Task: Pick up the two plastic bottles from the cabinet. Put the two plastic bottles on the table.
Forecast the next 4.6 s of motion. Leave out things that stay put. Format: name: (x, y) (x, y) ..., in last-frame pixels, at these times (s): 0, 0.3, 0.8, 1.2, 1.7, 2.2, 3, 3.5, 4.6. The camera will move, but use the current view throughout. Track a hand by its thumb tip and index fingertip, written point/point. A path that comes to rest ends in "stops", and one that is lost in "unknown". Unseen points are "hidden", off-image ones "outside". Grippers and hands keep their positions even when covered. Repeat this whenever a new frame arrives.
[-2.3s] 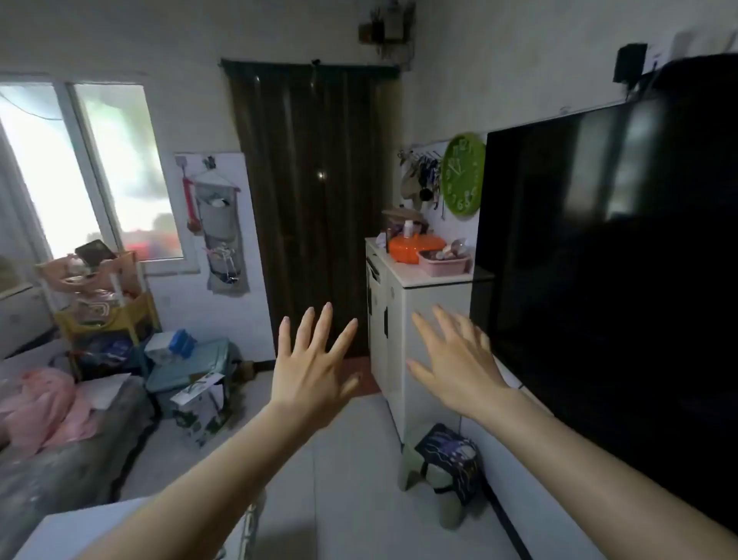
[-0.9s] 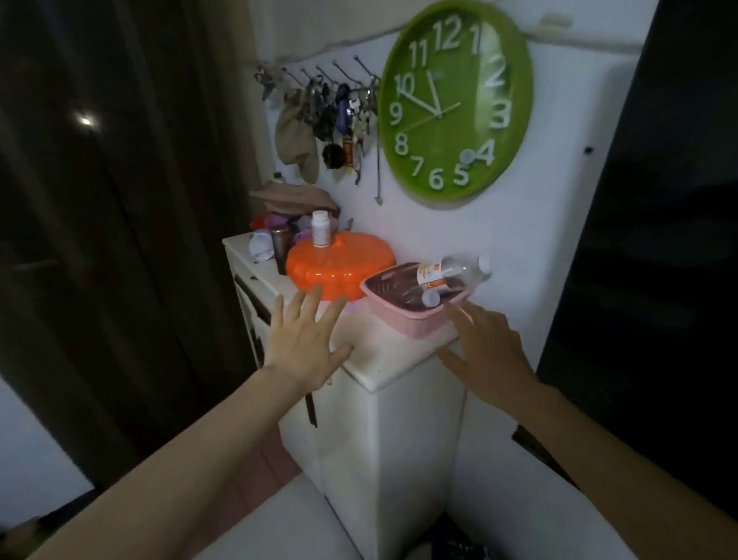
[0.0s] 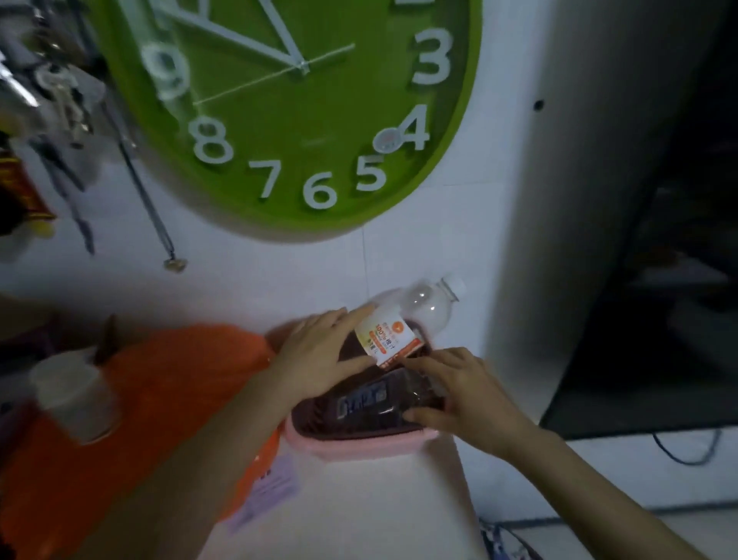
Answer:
large clear juice bottle with orange and white label: (394, 329) (391, 329) (371, 275) (433, 303) outside hidden hidden hidden hidden
small clear bottle with blue label: (378, 400) (356, 399) (365, 377) (474, 392) outside hidden hidden hidden hidden
white cap of the large bottle: (454, 286) (453, 283) (438, 215) (549, 188) outside hidden hidden hidden hidden
left hand: (375, 356)/(370, 299) (373, 366)/(372, 295) (356, 323)/(344, 248) (418, 363)/(404, 257) outside unknown
right hand: (404, 410)/(398, 355) (388, 409)/(390, 366) (405, 384)/(419, 357) (522, 361)/(516, 343) outside unknown

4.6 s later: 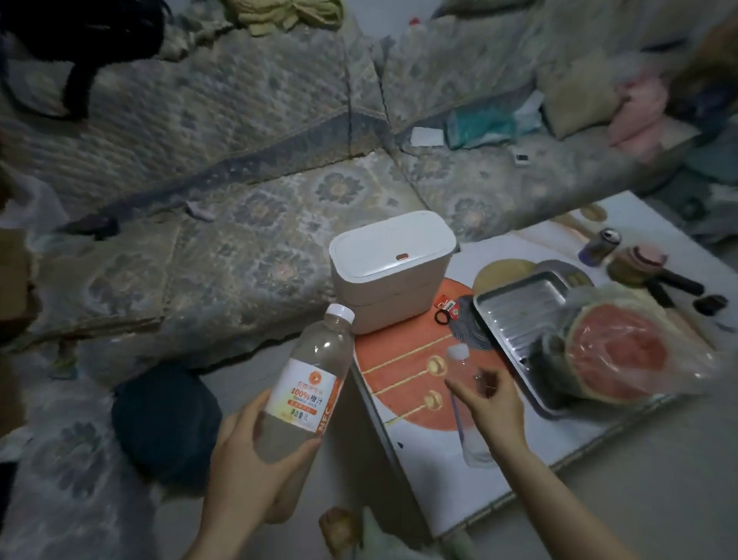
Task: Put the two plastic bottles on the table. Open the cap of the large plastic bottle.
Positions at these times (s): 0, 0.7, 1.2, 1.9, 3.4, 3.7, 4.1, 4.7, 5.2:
large clear juice bottle with orange and white label: (302, 404) (364, 324) (408, 346) (441, 370) (455, 342) (458, 334) (455, 340) stops
small clear bottle with blue label: (470, 404) (445, 422) (470, 433) (495, 431) hidden (488, 448) stops
white cap of the large bottle: (340, 313) (417, 303) (457, 334) (490, 357) (526, 347) (520, 337) (523, 345) (529, 353) (539, 366)
left hand: (318, 444)/(275, 387) (350, 352)/(358, 308) (397, 366)/(403, 335) (429, 401)/(437, 358) (421, 358)/(471, 330) (428, 352)/(472, 315) (420, 356)/(472, 324) (425, 356)/(472, 323) (425, 360)/(458, 326)
right hand: (446, 380)/(472, 368) (438, 383)/(462, 404) (470, 400)/(492, 425) (495, 404)/(512, 428) (522, 340)/(516, 347) (520, 333)/(527, 331) (524, 345)/(521, 334) (518, 351)/(535, 339) (519, 367)/(536, 355)

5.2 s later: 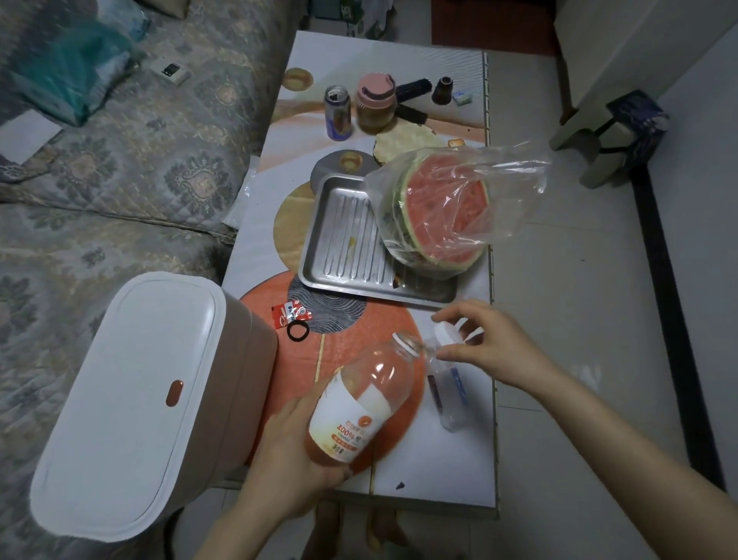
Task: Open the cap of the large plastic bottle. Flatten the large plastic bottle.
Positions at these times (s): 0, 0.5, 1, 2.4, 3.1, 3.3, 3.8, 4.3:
large clear juice bottle with orange and white label: (353, 412) (329, 407) (338, 401) (360, 400) (357, 394) (360, 392) (362, 390) (356, 416)
white cap of the large bottle: (447, 335) (394, 379) (401, 374) (408, 374) stops
left hand: (356, 477)/(335, 377) (350, 442)/(306, 388) (362, 430)/(317, 383) (358, 365)/(353, 335) (364, 366)/(362, 340) (366, 364)/(364, 336) (369, 349)/(365, 325) (360, 380)/(356, 353)
right hand: (433, 354)/(431, 322) (388, 389)/(392, 362) (391, 373)/(397, 354) (368, 397)/(372, 361) (366, 364)/(384, 335) (364, 362)/(381, 337) (367, 357)/(383, 331) (383, 358)/(401, 352)

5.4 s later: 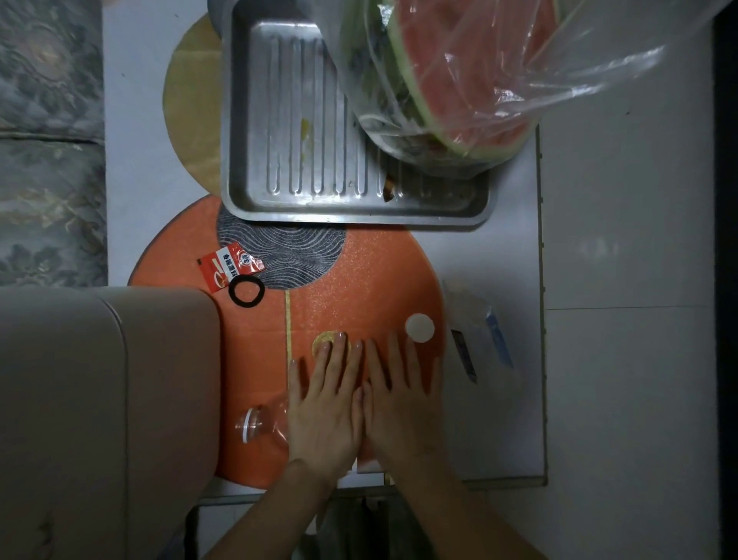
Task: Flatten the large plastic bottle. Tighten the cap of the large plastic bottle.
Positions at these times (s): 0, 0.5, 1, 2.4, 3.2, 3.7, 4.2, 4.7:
large clear juice bottle with orange and white label: (352, 433) (350, 428) (348, 425) (352, 424) (352, 418) (336, 436) (348, 409) (331, 421)
left hand: (358, 382)/(353, 347) (357, 374)/(348, 346) (353, 373)/(349, 341) (349, 376)/(333, 338) (349, 377)/(338, 344) (289, 464)/(266, 464) (346, 401)/(330, 399) (336, 397)/(311, 384)
right hand: (351, 404)/(375, 349) (355, 394)/(376, 347) (356, 411)/(377, 364) (354, 399)/(380, 356) (355, 374)/(375, 335) (362, 384)/(377, 346) (389, 388)/(402, 382) (406, 340)/(400, 291)

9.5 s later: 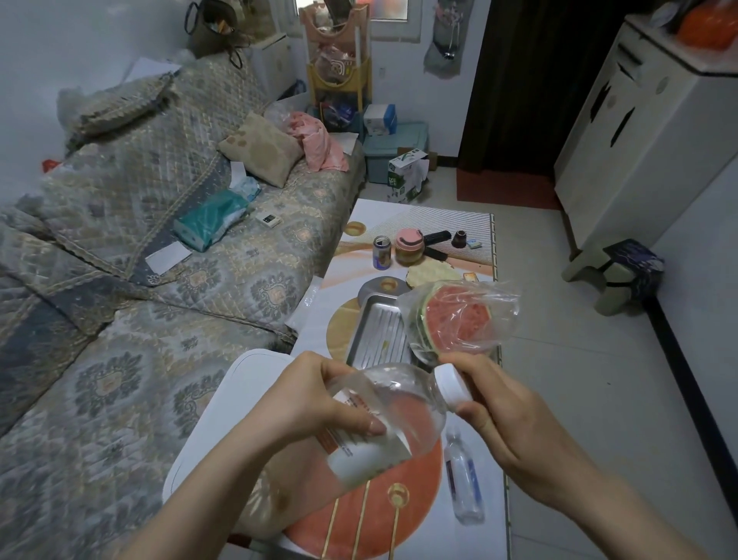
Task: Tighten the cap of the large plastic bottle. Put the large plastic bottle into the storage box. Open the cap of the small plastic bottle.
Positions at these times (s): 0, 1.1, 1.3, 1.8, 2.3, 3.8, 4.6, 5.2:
large clear juice bottle with orange and white label: (352, 445) (336, 456) (333, 458) (356, 464) (361, 460) (211, 427) (219, 455) hidden
white cap of the large bottle: (452, 387) (346, 339) (340, 347) (360, 367) (366, 367) hidden hidden hidden
white storage box lid: (228, 421) (228, 421) (228, 421) (228, 421) (225, 421) (128, 398) (173, 414) (202, 413)
left hand: (384, 437)/(378, 406) (346, 418)/(337, 404) (315, 421)/(309, 410) (266, 446)/(260, 418) (261, 454)/(259, 429) (160, 442)/(160, 400) (204, 465)/(203, 421) (223, 468)/(216, 430)
right hand: (456, 396)/(432, 359) (354, 462)/(363, 416) (352, 461)/(364, 432) (370, 476)/(391, 440) (370, 470)/(394, 437) (218, 422)/(254, 404) (304, 478)/(318, 450) (404, 509)/(414, 487)

